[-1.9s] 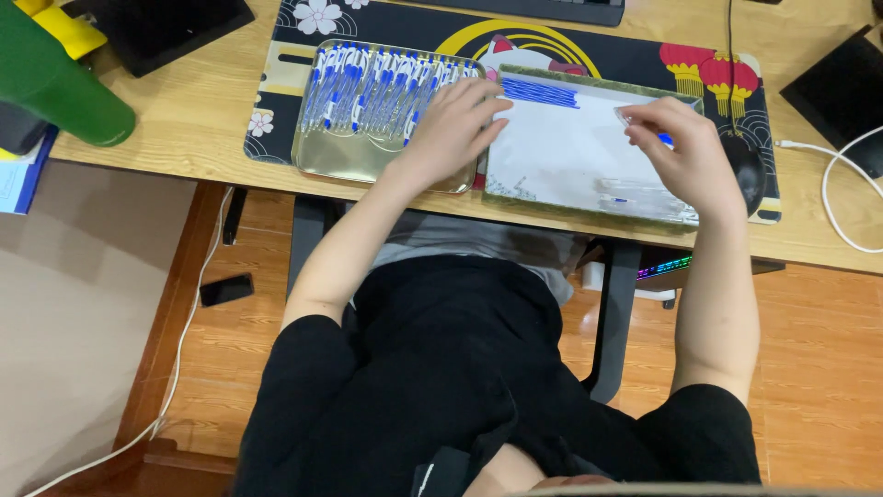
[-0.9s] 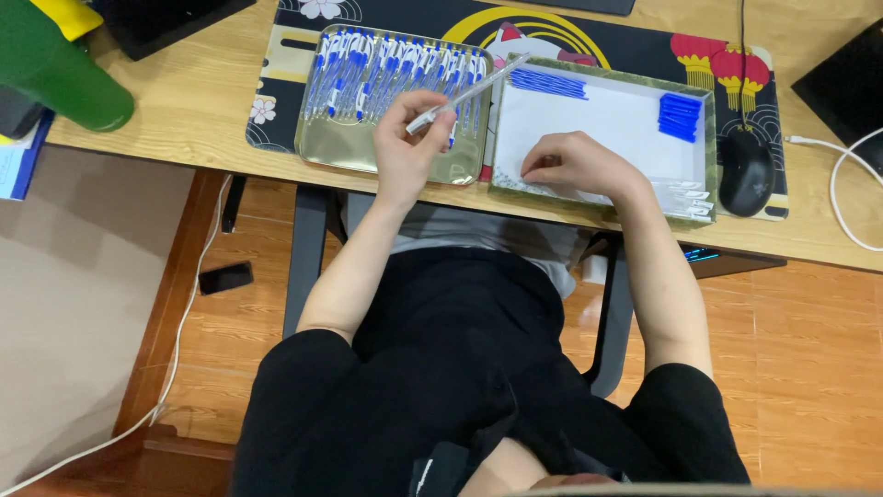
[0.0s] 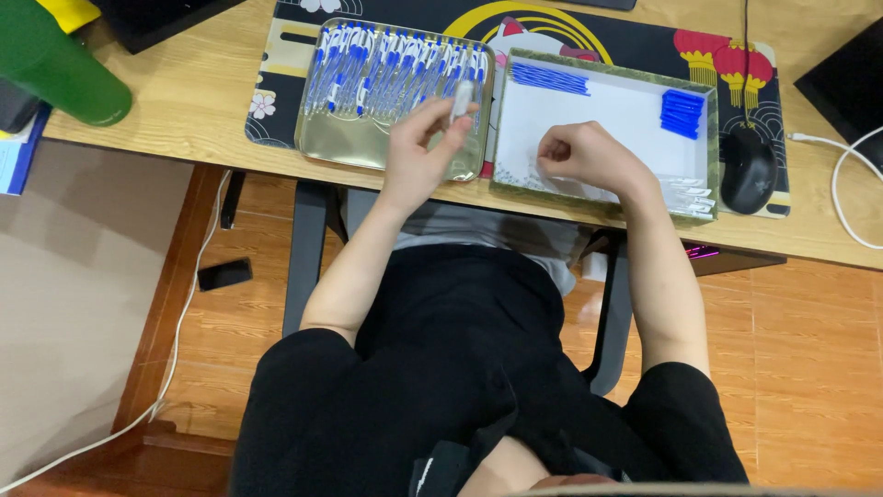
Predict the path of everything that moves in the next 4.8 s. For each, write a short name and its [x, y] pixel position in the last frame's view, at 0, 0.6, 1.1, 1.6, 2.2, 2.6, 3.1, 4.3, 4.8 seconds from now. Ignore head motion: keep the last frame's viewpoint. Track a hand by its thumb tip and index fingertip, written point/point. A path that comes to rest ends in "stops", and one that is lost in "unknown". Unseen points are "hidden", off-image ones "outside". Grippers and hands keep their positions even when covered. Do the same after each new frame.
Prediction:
clear pen barrel with white clip: [459, 108] [504, 134] [507, 126] [503, 129] [503, 132] [500, 129] [488, 121] [484, 123] [476, 117]
left hand: [469, 122]/[477, 104] [521, 140]/[517, 129] [521, 130]/[519, 121] [518, 132]/[515, 122] [521, 135]/[520, 124] [520, 135]/[523, 122] [501, 128]/[505, 112] [501, 130]/[507, 118] [496, 128]/[496, 117]
right hand: [546, 164]/[543, 166] [555, 130]/[549, 127] [554, 126]/[550, 121] [554, 120]/[550, 124] [546, 127]/[544, 126] [596, 110]/[590, 86] [735, 142]/[743, 129] [561, 78]/[565, 81] [568, 73]/[576, 63]

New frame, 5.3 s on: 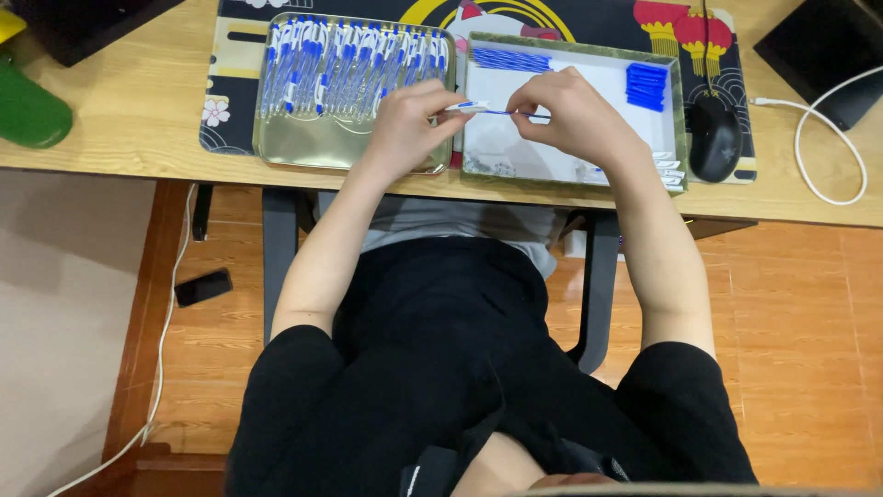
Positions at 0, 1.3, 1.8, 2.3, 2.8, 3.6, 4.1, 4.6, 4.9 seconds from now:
clear pen barrel with white clip: [444, 110] [458, 106] [454, 106] [444, 108] [448, 112] [463, 113] [465, 116] [458, 124] [465, 123]
thin blue ink refill: [508, 113] [548, 75] hidden hidden hidden hidden hidden hidden hidden
blue pen plunger: hidden hidden hidden hidden [632, 86] [531, 96] [529, 101] [527, 105] [523, 111]
left hand: [469, 118]/[471, 104] [467, 110]/[469, 101] [474, 109]/[475, 100] [465, 110]/[468, 101] [469, 114]/[470, 108] [479, 117]/[483, 108] [479, 119]/[478, 112] [481, 120]/[480, 117] [485, 125]/[486, 116]
right hand: [519, 117]/[511, 118] [584, 58]/[575, 58] [546, 106]/[542, 101] [636, 108]/[634, 110] [633, 95]/[623, 73] [548, 89]/[552, 79] [546, 98]/[544, 89] [543, 101]/[543, 97] [531, 111]/[534, 105]

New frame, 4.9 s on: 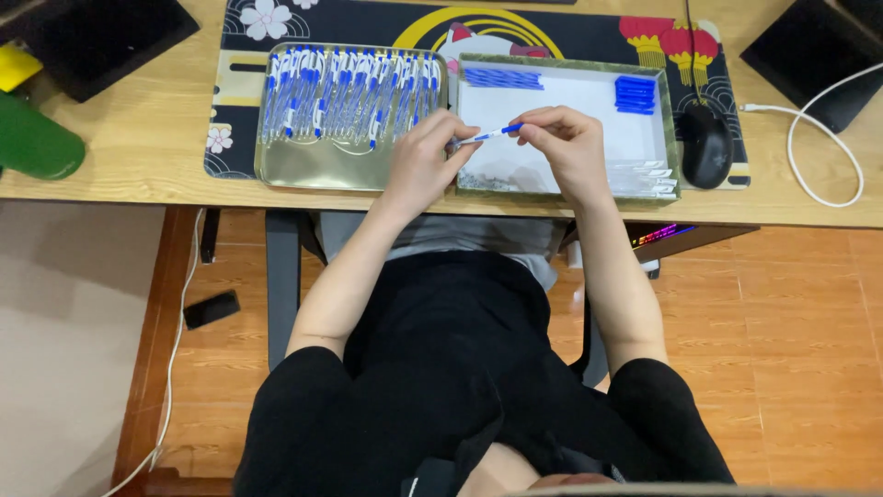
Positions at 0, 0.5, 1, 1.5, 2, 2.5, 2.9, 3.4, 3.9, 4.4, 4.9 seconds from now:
clear pen barrel with white clip: [457, 142] [458, 151] [444, 152] [432, 164] [438, 163] [433, 149] [406, 153] [349, 144] [432, 182] [428, 166] [426, 175]
black computer mouse: [705, 146] [705, 146] [705, 146] [713, 134] [712, 128] [700, 131] stops
left hand: [476, 143]/[477, 135] [476, 151]/[479, 142] [462, 159]/[462, 144] [445, 169]/[444, 152] [449, 167]/[444, 153] [437, 156]/[440, 132] [400, 165]/[419, 144] [364, 142]/[342, 103] [427, 160]/[416, 124] [410, 146]/[392, 118] [417, 155]/[399, 105]
right hand: [520, 128]/[523, 122] [505, 143]/[509, 136] [661, 99]/[654, 86] [704, 112]/[706, 105] [707, 110]/[721, 96] [692, 127]/[722, 104] stops

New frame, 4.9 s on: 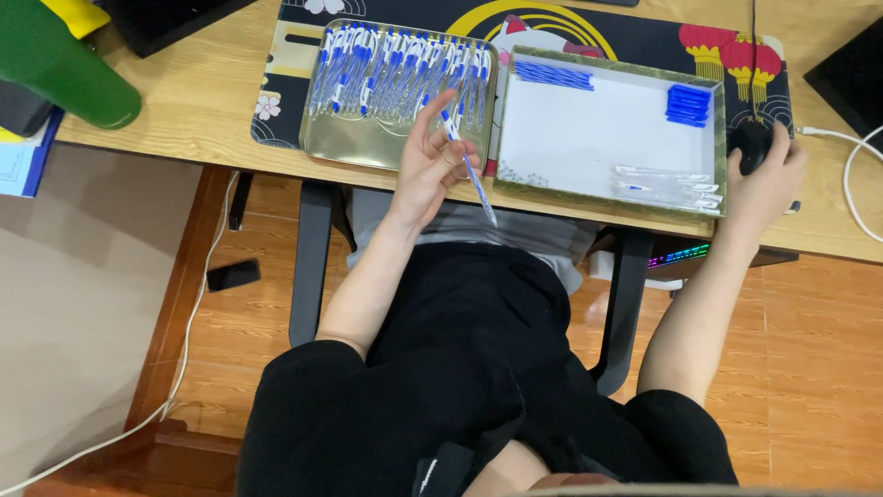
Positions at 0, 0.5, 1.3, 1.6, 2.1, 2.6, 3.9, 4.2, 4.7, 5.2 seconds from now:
clear pen barrel with white clip: [469, 167] [471, 172] [468, 175] [467, 171] [467, 170] [452, 92] hidden [462, 98] stops
left hand: [464, 145]/[451, 94] [464, 144]/[465, 109] [466, 147]/[460, 101] [466, 144]/[471, 120] [470, 144]/[474, 120] [450, 35]/[438, 45] [479, 140]/[502, 152] [711, 227]/[716, 175] [722, 309]/[722, 318] [694, 438]/[688, 388]
right hand: [741, 153]/[778, 126] [741, 154]/[764, 131] [740, 153]/[765, 131] [742, 152]/[762, 130] [742, 153]/[762, 131] [736, 152]/[757, 129] [737, 155]/[756, 132] [742, 153]/[759, 135] [698, 141]/[716, 121] [732, 144]/[754, 121]

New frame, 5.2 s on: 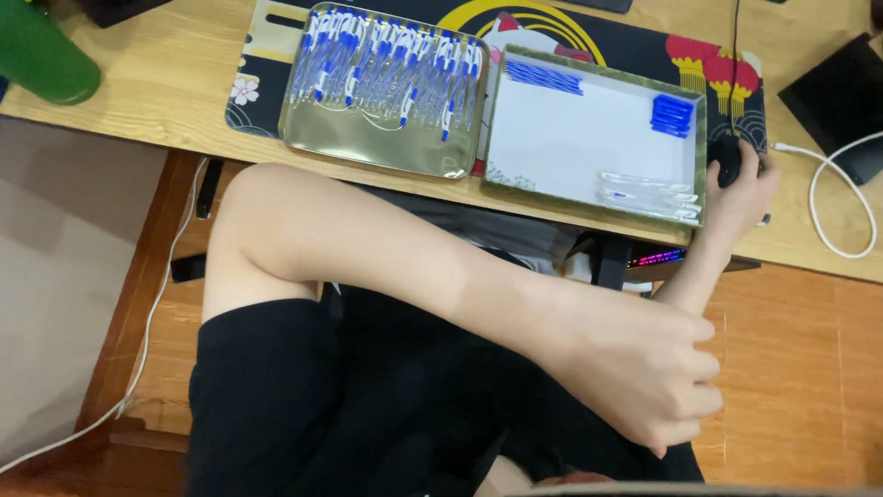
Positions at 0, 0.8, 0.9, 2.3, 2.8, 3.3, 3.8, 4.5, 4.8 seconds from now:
left hand: [673, 455]/[668, 404] [585, 479]/[624, 487] outside/[628, 495] [497, 205]/[506, 202] stops

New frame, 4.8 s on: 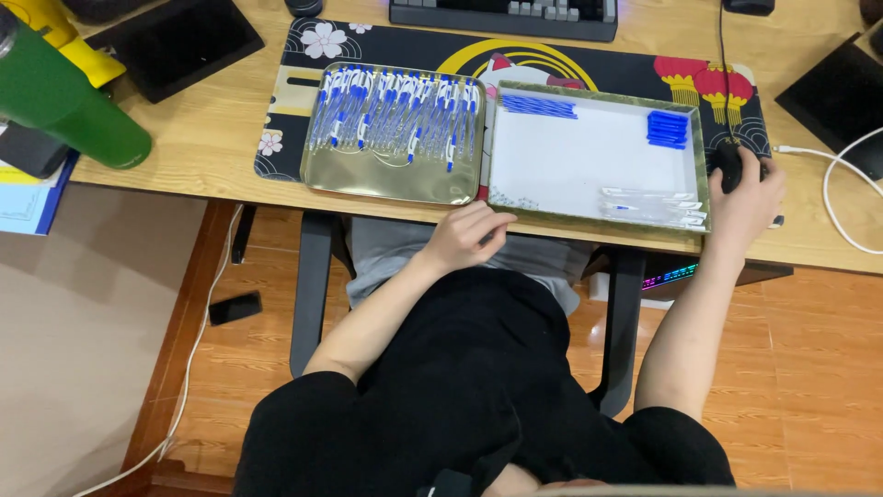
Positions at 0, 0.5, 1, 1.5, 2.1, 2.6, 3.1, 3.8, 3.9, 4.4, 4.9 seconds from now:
right hand: [721, 171]/[741, 151] [719, 172]/[740, 151] [720, 172]/[739, 151] [721, 172]/[740, 151] [720, 172]/[740, 151] [721, 172]/[740, 151] [721, 172]/[742, 149] [760, 160]/[778, 148] [746, 158]/[731, 160] [623, 196]/[623, 196] [628, 193]/[629, 193]

